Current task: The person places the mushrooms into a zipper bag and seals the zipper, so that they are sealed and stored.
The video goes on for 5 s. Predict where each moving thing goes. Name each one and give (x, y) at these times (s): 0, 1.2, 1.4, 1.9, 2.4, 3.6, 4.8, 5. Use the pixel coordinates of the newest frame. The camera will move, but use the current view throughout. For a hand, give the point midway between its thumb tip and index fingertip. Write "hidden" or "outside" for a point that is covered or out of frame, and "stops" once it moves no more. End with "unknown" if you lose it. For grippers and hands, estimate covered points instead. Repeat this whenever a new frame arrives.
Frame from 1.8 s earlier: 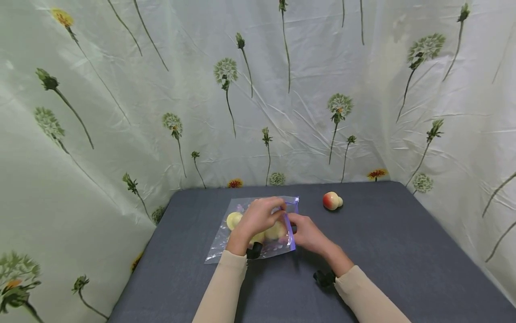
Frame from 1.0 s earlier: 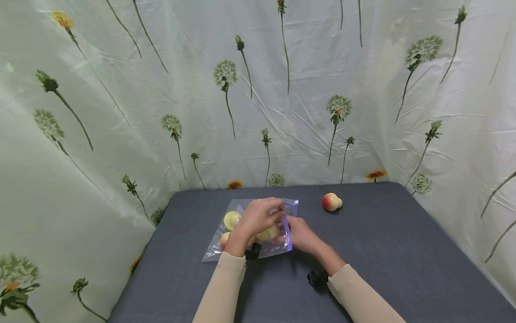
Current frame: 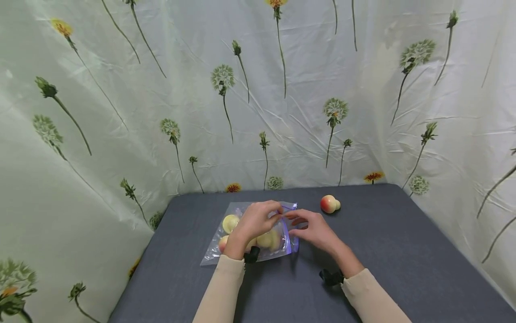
cream toy mushroom with reddish cap: (330, 205) (330, 205) (330, 205) (329, 203) (329, 204) (328, 214) stops
right hand: (285, 225) (313, 205) (321, 203) (328, 204) (326, 207) (325, 214) stops

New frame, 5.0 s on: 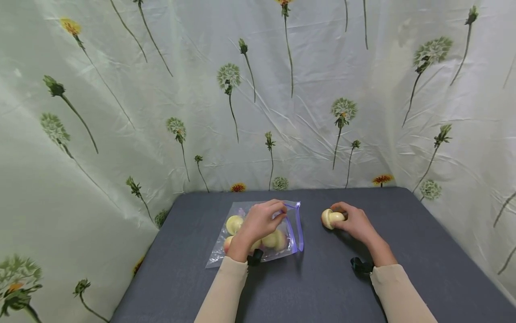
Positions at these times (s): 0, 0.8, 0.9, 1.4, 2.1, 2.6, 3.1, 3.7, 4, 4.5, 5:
cream toy mushroom with reddish cap: (332, 219) (331, 220) (331, 220) (330, 221) (328, 221) (321, 222) (309, 223) (297, 225) (291, 225) (286, 223) (281, 226)
right hand: (330, 216) (329, 218) (330, 218) (330, 219) (328, 221) (321, 221) (310, 223) (295, 225) (291, 225) (287, 222) (283, 223)

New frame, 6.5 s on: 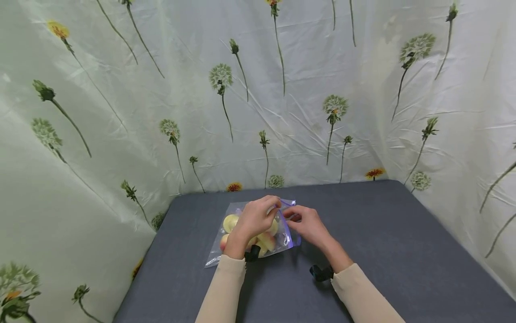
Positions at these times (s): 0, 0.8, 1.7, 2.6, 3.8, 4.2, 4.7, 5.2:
clear zipper bag with purple seal: (254, 231) (255, 232) (256, 231) (256, 232) (256, 232) (256, 236) (257, 238) (257, 243)
left hand: (278, 210) (279, 210) (278, 213) (286, 228) (290, 263) (294, 274) (299, 279) (302, 282)
right hand: (281, 220) (295, 213) (302, 207) (293, 203) (293, 204) (291, 204) stops

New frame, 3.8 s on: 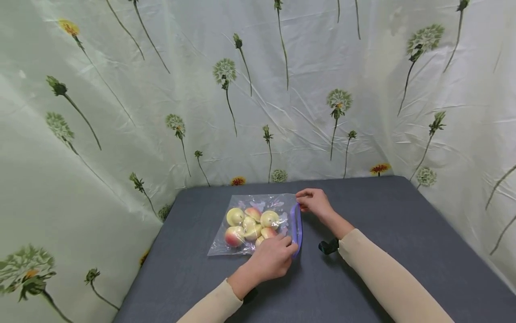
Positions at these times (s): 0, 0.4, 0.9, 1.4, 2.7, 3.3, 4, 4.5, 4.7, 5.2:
clear zipper bag with purple seal: (258, 225) (257, 229) (259, 231) (259, 235) (264, 238) stops
left hand: (290, 256) (294, 266) (299, 272) (301, 275) (286, 189) (289, 195) stops

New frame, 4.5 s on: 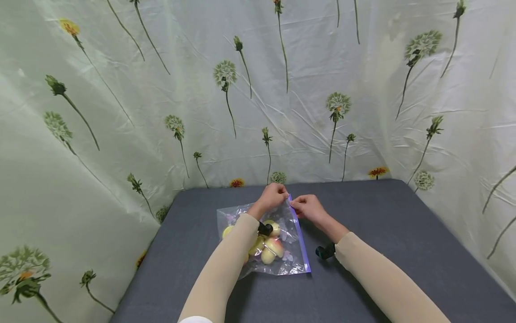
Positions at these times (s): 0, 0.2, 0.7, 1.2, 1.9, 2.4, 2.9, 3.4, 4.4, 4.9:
right hand: (289, 205) (289, 206) (290, 209) (291, 214) (292, 220) (293, 226) (294, 231) (296, 238) (298, 246) (300, 253)

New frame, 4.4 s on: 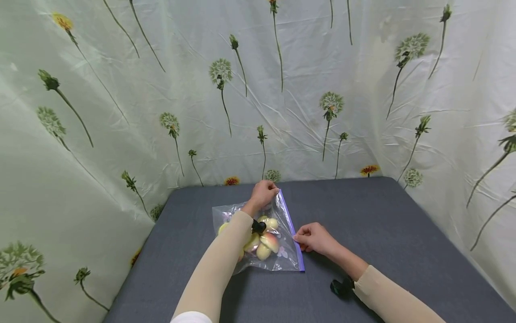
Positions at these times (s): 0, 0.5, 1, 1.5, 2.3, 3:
right hand: (293, 242) (295, 249) (297, 258) (299, 266) (304, 276) (307, 274)

